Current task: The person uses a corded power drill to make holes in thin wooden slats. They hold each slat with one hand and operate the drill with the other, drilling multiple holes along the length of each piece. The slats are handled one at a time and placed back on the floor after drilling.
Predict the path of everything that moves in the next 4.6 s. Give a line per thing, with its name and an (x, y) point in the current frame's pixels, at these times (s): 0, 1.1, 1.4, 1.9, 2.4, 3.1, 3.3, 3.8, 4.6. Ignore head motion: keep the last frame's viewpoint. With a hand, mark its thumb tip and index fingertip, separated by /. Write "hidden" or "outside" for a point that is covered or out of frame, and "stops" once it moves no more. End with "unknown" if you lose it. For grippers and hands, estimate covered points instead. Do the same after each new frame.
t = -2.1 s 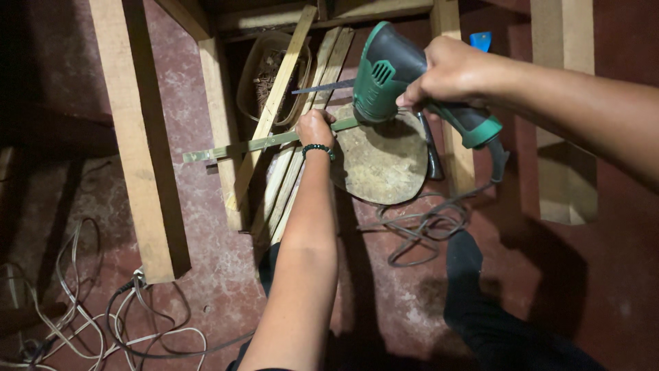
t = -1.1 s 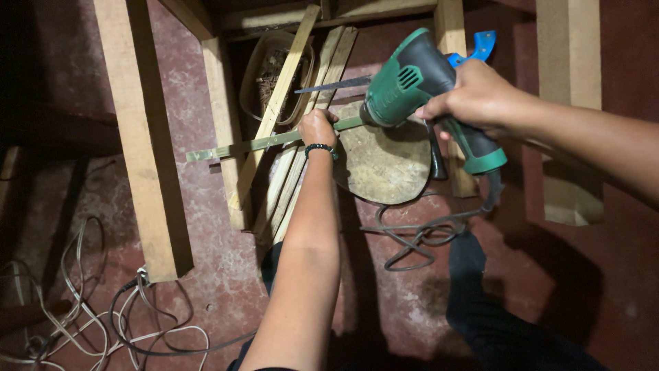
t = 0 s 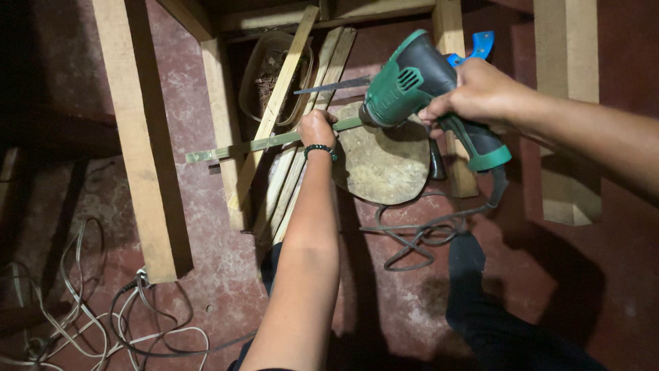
green corded power drill: (426, 89) (419, 90) (420, 93) (429, 94) (437, 96) (449, 105) (437, 98) (433, 100) (419, 96)
right hand: (423, 113)/(424, 111) (415, 118)/(421, 111) (414, 123)/(424, 119) (423, 123)/(427, 121) (435, 123)/(438, 120) (448, 128)/(446, 122) (437, 126)/(440, 122) (435, 127)/(440, 124) (412, 124)/(420, 113)

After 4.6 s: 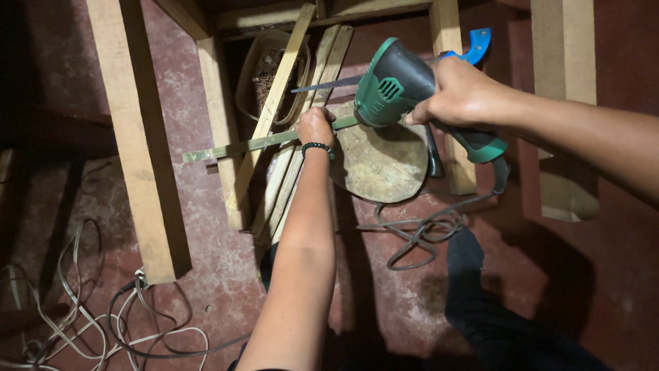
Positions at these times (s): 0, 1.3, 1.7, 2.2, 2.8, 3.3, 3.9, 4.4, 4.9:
green corded power drill: (416, 94) (436, 115) (449, 139) (449, 144) (456, 145) stops
right hand: (409, 121)/(418, 111) (438, 143)/(435, 130) (451, 167)/(441, 156) (454, 178)/(443, 160) (463, 174)/(448, 162) stops

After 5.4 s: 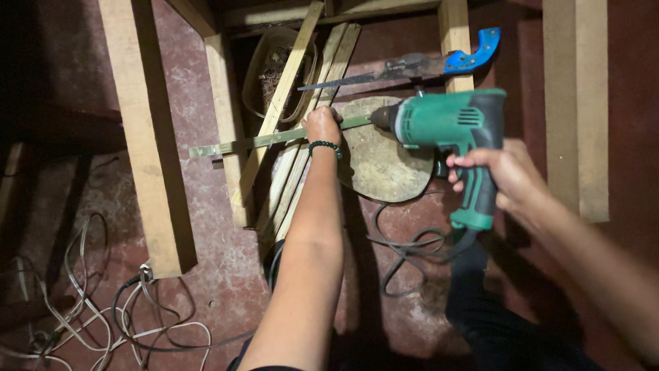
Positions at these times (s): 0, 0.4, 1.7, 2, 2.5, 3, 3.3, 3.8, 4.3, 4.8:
green corded power drill: (461, 130) (443, 106) (421, 99) (423, 95) (442, 96) (449, 109) stops
right hand: (463, 160)/(455, 153) (446, 135)/(445, 127) (420, 126)/(424, 109) (422, 122)/(424, 120) (448, 131)/(450, 131) (454, 138)/(447, 123) stops

